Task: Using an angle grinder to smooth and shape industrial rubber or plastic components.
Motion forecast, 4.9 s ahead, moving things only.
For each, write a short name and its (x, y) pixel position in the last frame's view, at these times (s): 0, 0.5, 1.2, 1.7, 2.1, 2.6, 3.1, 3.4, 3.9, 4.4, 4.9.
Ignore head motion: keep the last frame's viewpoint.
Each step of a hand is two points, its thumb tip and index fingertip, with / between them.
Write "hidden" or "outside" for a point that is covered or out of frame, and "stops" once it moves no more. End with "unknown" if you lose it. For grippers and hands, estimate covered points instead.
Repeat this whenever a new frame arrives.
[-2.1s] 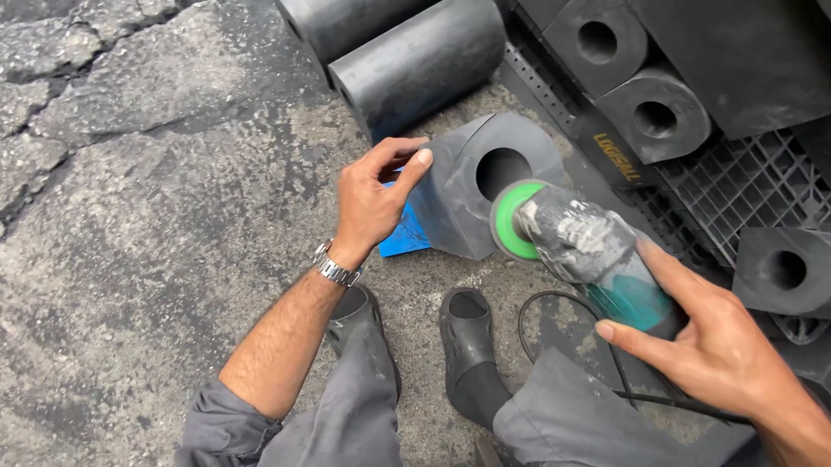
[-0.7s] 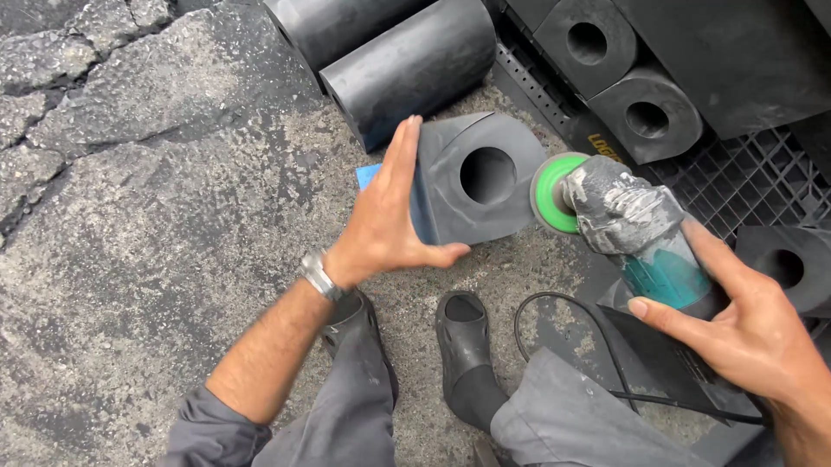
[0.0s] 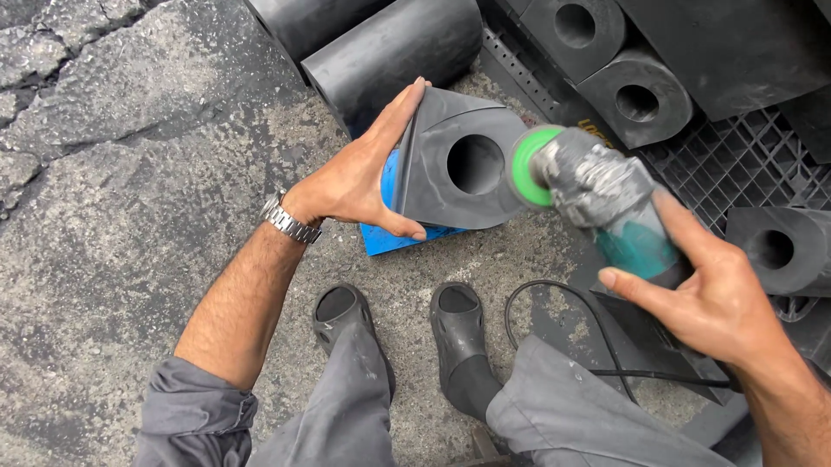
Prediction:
teal angle grinder with green disc: (605, 205) (607, 217) (553, 242) (628, 225) (598, 203) (720, 260) (605, 353) (569, 311) (558, 308) (541, 311) (555, 317)
dark D-shaped rubber block with hole: (462, 162) (459, 167) (459, 175) (482, 187) stops
left hand: (419, 243)/(415, 86) (419, 239)/(414, 91) (470, 255)/(386, 147) (387, 307)/(376, 266) (639, 456)/(567, 384) (773, 461)/(679, 315) (592, 424)/(606, 381) (549, 381)/(563, 357) (534, 372)/(551, 337) (526, 373)/(554, 347) (531, 377)/(556, 350)
right hand: (602, 283)/(638, 192) (601, 293)/(632, 202) (580, 314)/(611, 224) (624, 312)/(664, 210) (595, 278)/(603, 218) (645, 303)/(585, 266) (607, 385)/(585, 350) (562, 350)/(548, 325) (543, 343)/(536, 313) (537, 346)/(536, 317) (538, 351)/(537, 321)

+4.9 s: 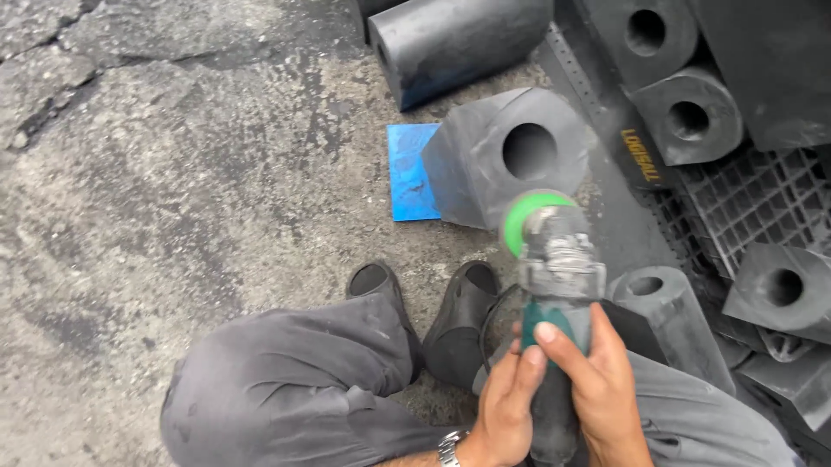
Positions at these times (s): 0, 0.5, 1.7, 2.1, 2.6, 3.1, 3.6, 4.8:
teal angle grinder with green disc: (560, 298) (548, 289) (547, 281) (547, 276) (534, 266) (528, 255) (544, 269) (541, 299)
left hand: (528, 350)/(554, 331) (522, 342)/(551, 331) (521, 336)/(554, 326) (518, 331)/(550, 322) (508, 321)/(539, 307) (504, 311)/(538, 303) (514, 315)/(544, 305) (533, 352)/(553, 327)
right hand: (539, 327)/(540, 301) (537, 320)/(537, 298) (538, 313)/(539, 289) (534, 306)/(535, 285) (525, 296)/(526, 273) (523, 291)/(524, 268) (530, 292)/(528, 270) (544, 315)/(537, 295)

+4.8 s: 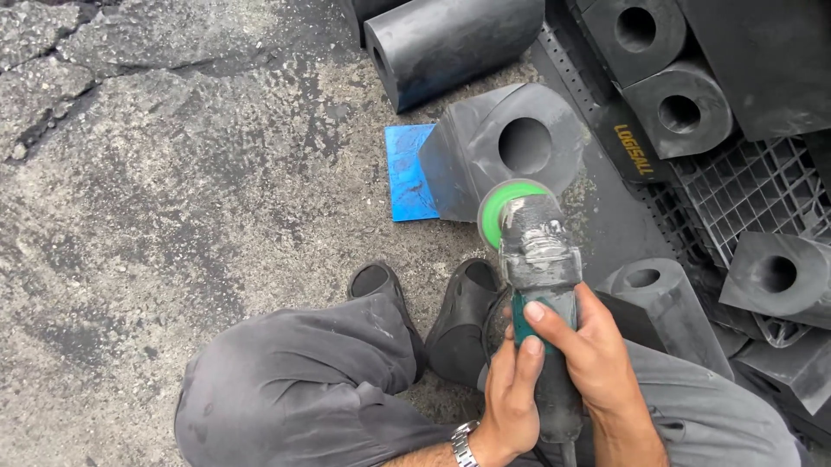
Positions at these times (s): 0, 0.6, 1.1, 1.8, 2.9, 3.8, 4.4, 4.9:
teal angle grinder with green disc: (540, 288) (544, 288) (570, 291) (572, 281) (541, 264) (534, 239) (633, 303) (634, 311)
dark D-shaped rubber block with hole: (501, 153) (501, 153) (501, 153) (501, 153) (501, 153) (501, 153) (501, 153) (516, 166)
left hand: (534, 339)/(553, 315) (533, 340)/(551, 317) (545, 337)/(561, 317) (545, 329)/(565, 321) (523, 317)/(543, 295) (519, 293)/(540, 275) (575, 330)/(536, 330) (484, 237)/(519, 176)
right hand: (544, 304)/(536, 285) (542, 305)/(537, 287) (553, 302)/(547, 289) (553, 295)/(544, 281) (537, 282)/(531, 268) (534, 256)/(527, 242) (642, 320)/(611, 298) (627, 322)/(605, 301)

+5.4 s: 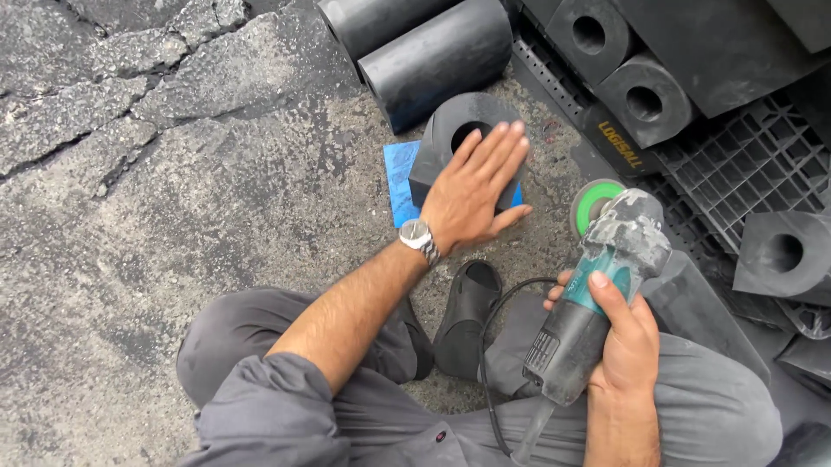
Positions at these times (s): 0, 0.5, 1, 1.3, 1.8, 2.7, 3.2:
teal angle grinder with green disc: (608, 272) (579, 270) (537, 266) (522, 258) (533, 262) (511, 240) (499, 230)
left hand: (526, 219)/(524, 146) (527, 300)/(494, 293) (515, 324)/(514, 304) (500, 316)/(505, 298) (503, 313)/(511, 298) (492, 297)/(502, 285) (485, 285)/(496, 272)
right hand: (600, 278)/(582, 268) (582, 277)/(561, 270) (527, 280)/(523, 271) (508, 279)/(511, 267) (513, 272)/(517, 259) (501, 254)/(505, 244) (498, 244)/(501, 236)

